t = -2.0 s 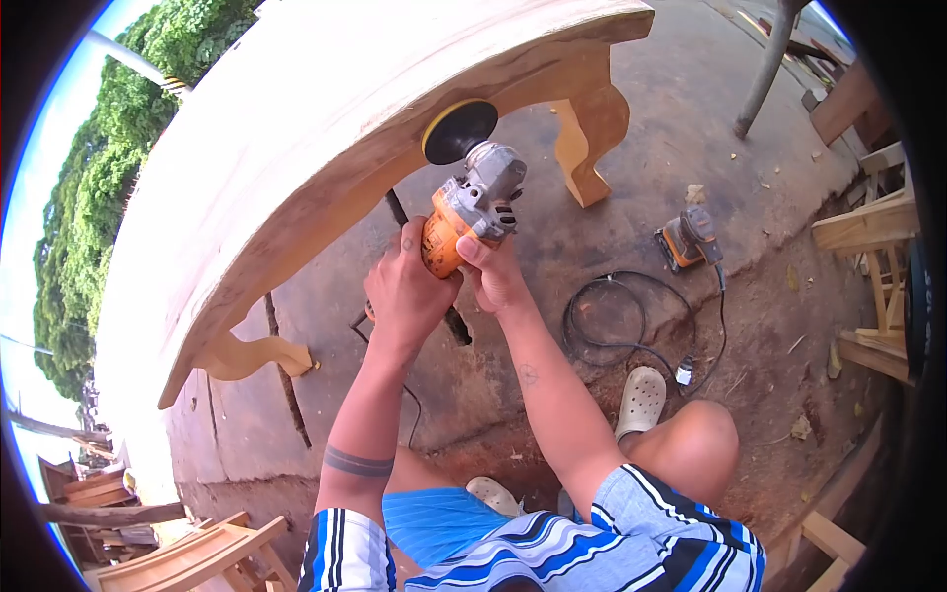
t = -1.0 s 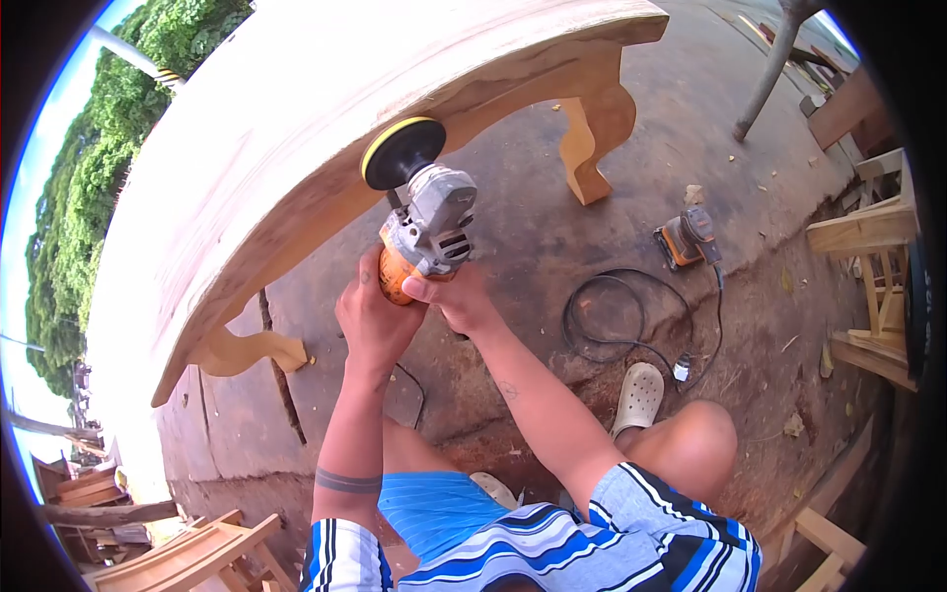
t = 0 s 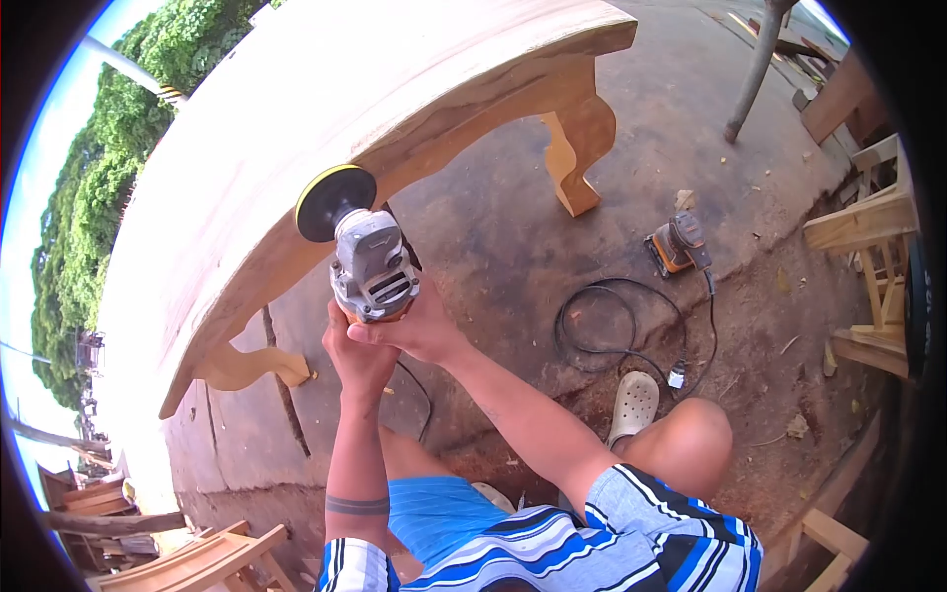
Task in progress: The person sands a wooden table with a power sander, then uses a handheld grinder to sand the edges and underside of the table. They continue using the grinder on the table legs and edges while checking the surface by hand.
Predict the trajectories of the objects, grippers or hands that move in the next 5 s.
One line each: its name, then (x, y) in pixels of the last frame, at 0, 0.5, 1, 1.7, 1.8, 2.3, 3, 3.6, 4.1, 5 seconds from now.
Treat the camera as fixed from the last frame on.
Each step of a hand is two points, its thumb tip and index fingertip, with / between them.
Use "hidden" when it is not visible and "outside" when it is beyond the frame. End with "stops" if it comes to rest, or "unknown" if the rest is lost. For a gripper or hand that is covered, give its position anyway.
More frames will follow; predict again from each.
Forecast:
orange and grey angle grinder with sanding disc: (370, 278) (523, 168) (616, 117) (636, 110) (646, 105) (500, 193) (546, 170) (525, 183) (465, 231) (558, 164)
left hand: (405, 306)/(358, 283) (522, 221)/(482, 178) (597, 166)/(576, 121) (629, 165)/(597, 118) (635, 162)/(605, 115) (511, 233)/(463, 195) (540, 215)/(506, 174) (521, 231)/(486, 189) (479, 266)/(433, 234) (552, 218)/(516, 178)
right hand: (353, 329)/(361, 270) (512, 198)/(506, 155) (627, 140)/(599, 109) (651, 131)/(622, 102) (660, 126)/(631, 100) (498, 229)/(484, 189) (545, 199)/(529, 158) (530, 213)/(511, 174) (464, 267)/(448, 222) (561, 197)/(540, 159)

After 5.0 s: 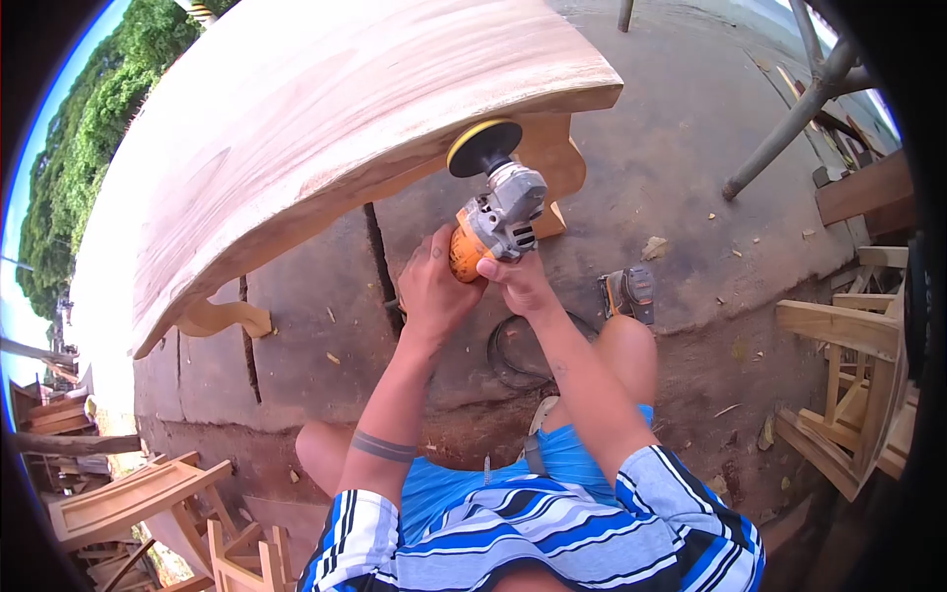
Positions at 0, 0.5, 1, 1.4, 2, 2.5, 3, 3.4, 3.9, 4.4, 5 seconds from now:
orange and grey angle grinder with sanding disc: (491, 223) (492, 228) (475, 236) (551, 204) (399, 274) (485, 229) (308, 306) (248, 413) (129, 531) (121, 560) hidden
left hand: (478, 268)/(450, 228) (480, 265)/(454, 228) (473, 268)/(443, 231) (522, 240)/(507, 199) (423, 296)/(380, 267) (470, 270)/(444, 230) (341, 333)/(310, 309) (273, 434)/(266, 410) (124, 568)/(127, 529) (120, 580)/(123, 554) unknown
right hand: (472, 267)/(474, 216) (480, 270)/(475, 216) (469, 279)/(464, 224) (548, 242)/(530, 193) (386, 320)/(388, 267) (471, 273)/(469, 216) (287, 359)/(299, 308) (314, 475)/(330, 445) outside outside (420, 484)/(427, 484)

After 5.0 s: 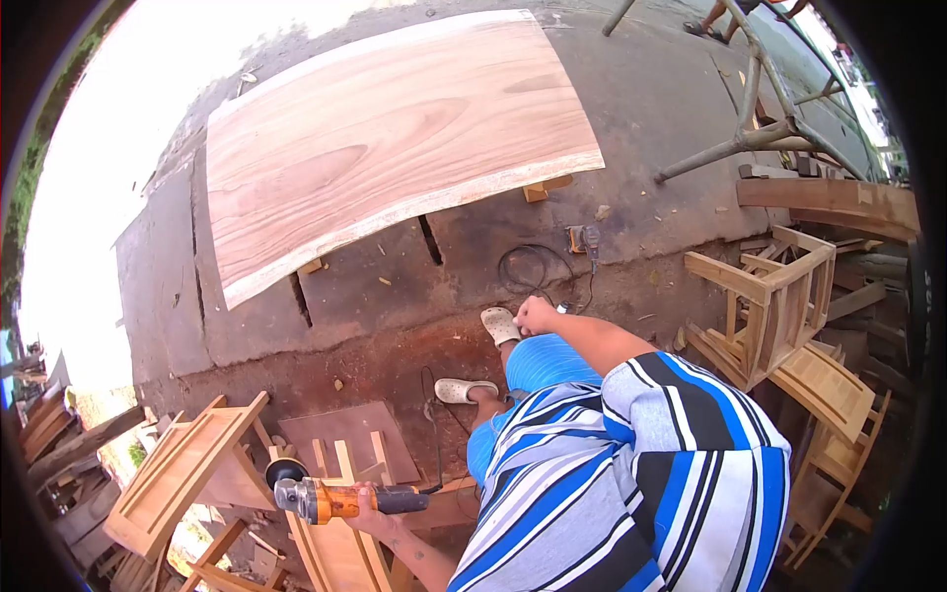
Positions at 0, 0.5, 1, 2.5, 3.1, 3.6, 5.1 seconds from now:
orange and grey angle grinder with sanding disc: (329, 500) (340, 538) (400, 495) (674, 251) (638, 215) (545, 91) (553, 82)
left hand: (364, 490)/(341, 485) (381, 527)/(355, 522) (451, 500)/(412, 472) (698, 253)/(668, 255) (663, 236)/(641, 225) (565, 115)/(548, 103) (588, 85)/(562, 83)
right hand: (518, 328)/(517, 330) (538, 303)/(542, 310) (495, 517)/(480, 488) (602, 158)/(590, 135) (600, 167)/(596, 145) (585, 149)/(582, 152) (603, 155)/(565, 158)

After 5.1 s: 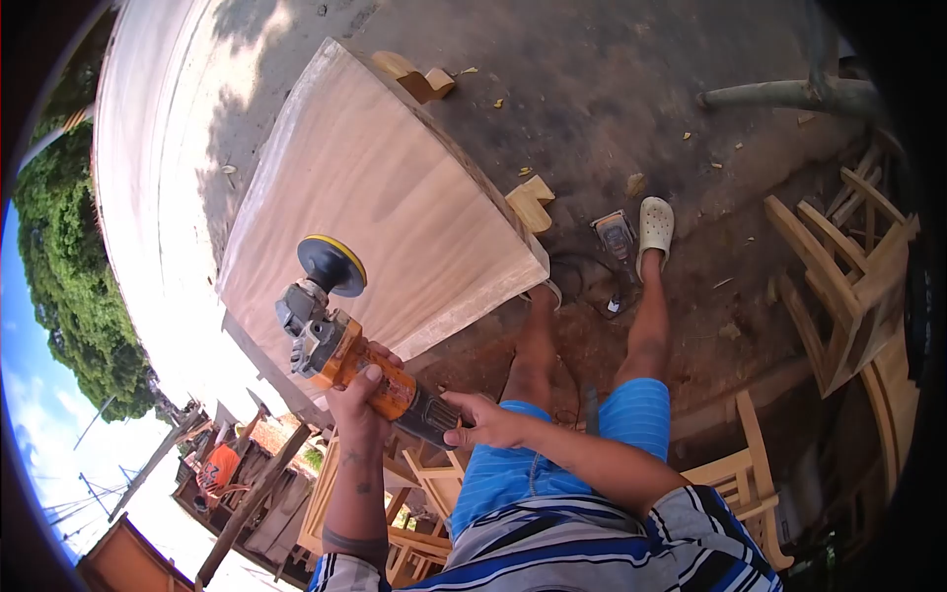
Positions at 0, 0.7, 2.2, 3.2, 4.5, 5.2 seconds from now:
orange and grey angle grinder with sanding disc: (348, 360) (379, 297) (451, 199) (330, 53) (282, 74) (336, 112)
left hand: (373, 371)/(362, 335) (414, 331)/(392, 309) (446, 241)/(429, 207) (337, 83)/(322, 76) (298, 90)/(288, 91) (345, 142)/(332, 131)
right hand: (441, 443)/(424, 413) (390, 432)/(395, 375) (514, 333)/(526, 305) (485, 232)/(490, 187) (485, 228)/(492, 189) (503, 224)/(511, 196)

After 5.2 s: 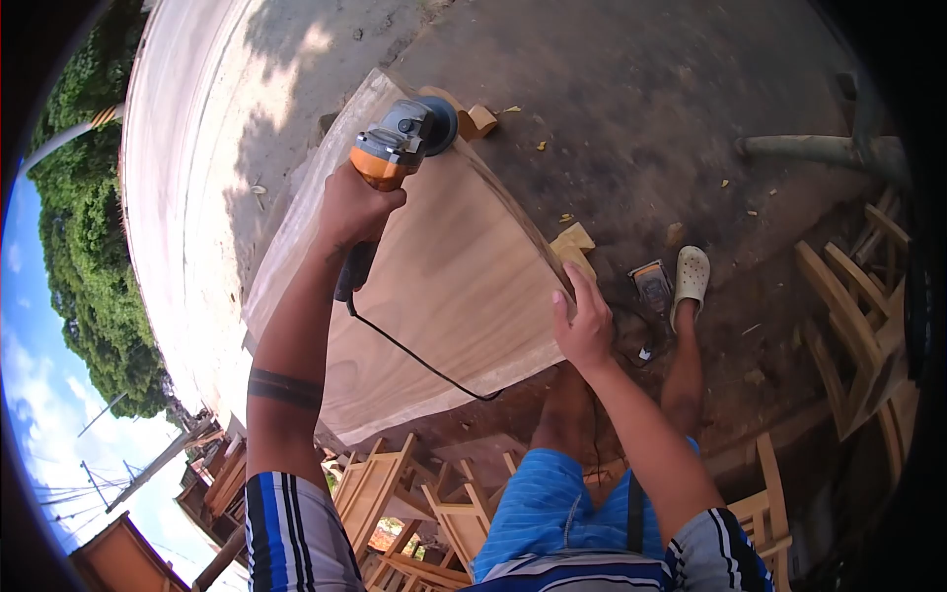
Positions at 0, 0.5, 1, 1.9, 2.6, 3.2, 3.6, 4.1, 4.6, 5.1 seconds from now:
orange and grey angle grinder with sanding disc: (388, 157) (439, 245) (495, 318) (563, 426) (502, 431) (515, 252) (561, 285) (608, 379) (531, 456) (567, 470)
left hand: (398, 193)/(383, 178) (443, 278)/(430, 253) (485, 348)/(473, 313) (542, 440)/(542, 415) (510, 455)/(483, 419) (511, 308)/(489, 272) (551, 334)/(524, 300) (577, 408)/(575, 385) (524, 479)/(507, 457) (581, 480)/(555, 468)
right hand: (561, 292)/(571, 262) (629, 327)/(631, 312) (643, 349)/(646, 336) (635, 327)/(635, 308) (596, 327)/(584, 319) (707, 349)/(699, 343) (726, 359)/(720, 353) (719, 347)/(714, 340) (666, 333)/(665, 314) (615, 318)/(615, 304)

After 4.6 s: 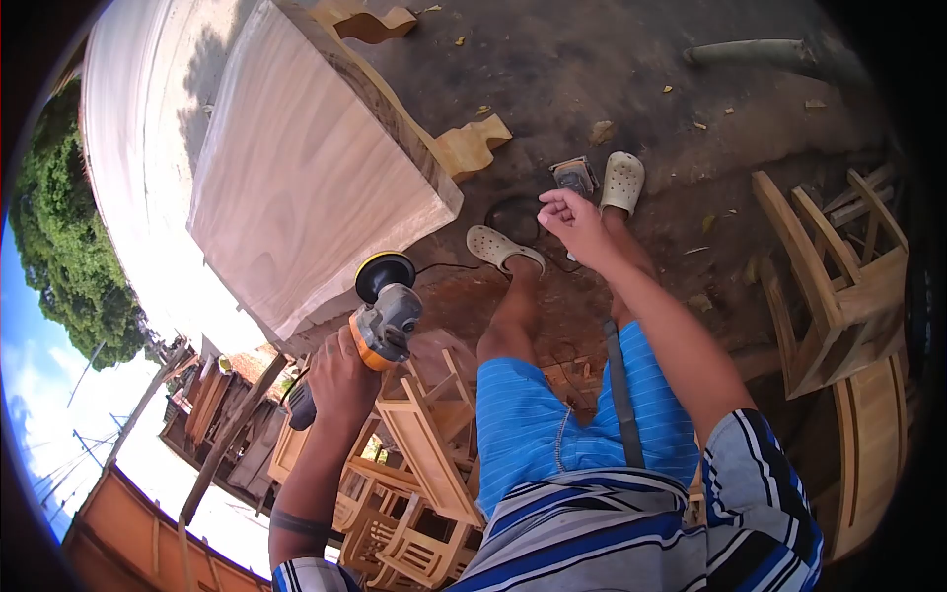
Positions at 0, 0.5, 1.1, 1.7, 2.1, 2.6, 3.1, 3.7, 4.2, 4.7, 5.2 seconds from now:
orange and grey angle grinder with sanding disc: (377, 332) (440, 357) (488, 306) (483, 281) (504, 274) (508, 266) (531, 274) (524, 259) (519, 266) (521, 273) (513, 269)
left hand: (372, 355)/(350, 329) (457, 370)/(428, 353) (515, 312)/(492, 301) (509, 286)/(488, 275) (517, 282)/(490, 273) (521, 273)/(491, 265) (547, 299)/(497, 281) (542, 290)/(518, 280) (544, 293)/(519, 277) (547, 302)/(526, 279) (536, 302)/(512, 285)
right hand: (541, 218)/(543, 198) (486, 199)/(492, 186) (484, 345)/(489, 303) (480, 321)/(482, 279) (499, 317)/(494, 282) (507, 309)/(498, 269) (540, 317)/(518, 280) (514, 305)/(506, 266) (506, 310)/(504, 278) (504, 315)/(507, 291) (499, 314)/(496, 278)

